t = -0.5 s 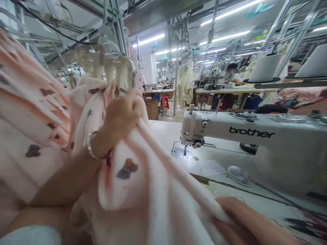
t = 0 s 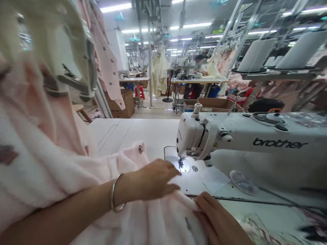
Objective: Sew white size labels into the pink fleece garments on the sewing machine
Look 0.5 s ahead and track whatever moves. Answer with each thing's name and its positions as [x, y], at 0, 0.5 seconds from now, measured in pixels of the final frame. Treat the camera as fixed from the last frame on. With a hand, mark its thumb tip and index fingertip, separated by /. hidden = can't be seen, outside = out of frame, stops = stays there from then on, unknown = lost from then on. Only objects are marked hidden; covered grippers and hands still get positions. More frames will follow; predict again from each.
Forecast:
pink fleece garment with bear print: [97, 178] [114, 179]
left hand: [170, 180]/[168, 176] [169, 209]/[168, 213]
right hand: [200, 208]/[194, 210] outside/[209, 240]

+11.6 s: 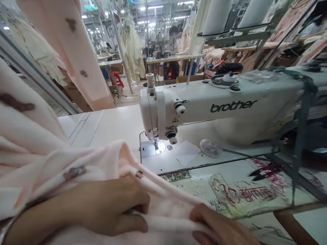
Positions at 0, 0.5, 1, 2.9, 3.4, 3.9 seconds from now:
pink fleece garment with bear print: [89, 171] [83, 187] [88, 177] hidden hidden [81, 170]
left hand: [145, 229]/[143, 222] [187, 205]/[183, 195] [169, 183]/[163, 184] unknown

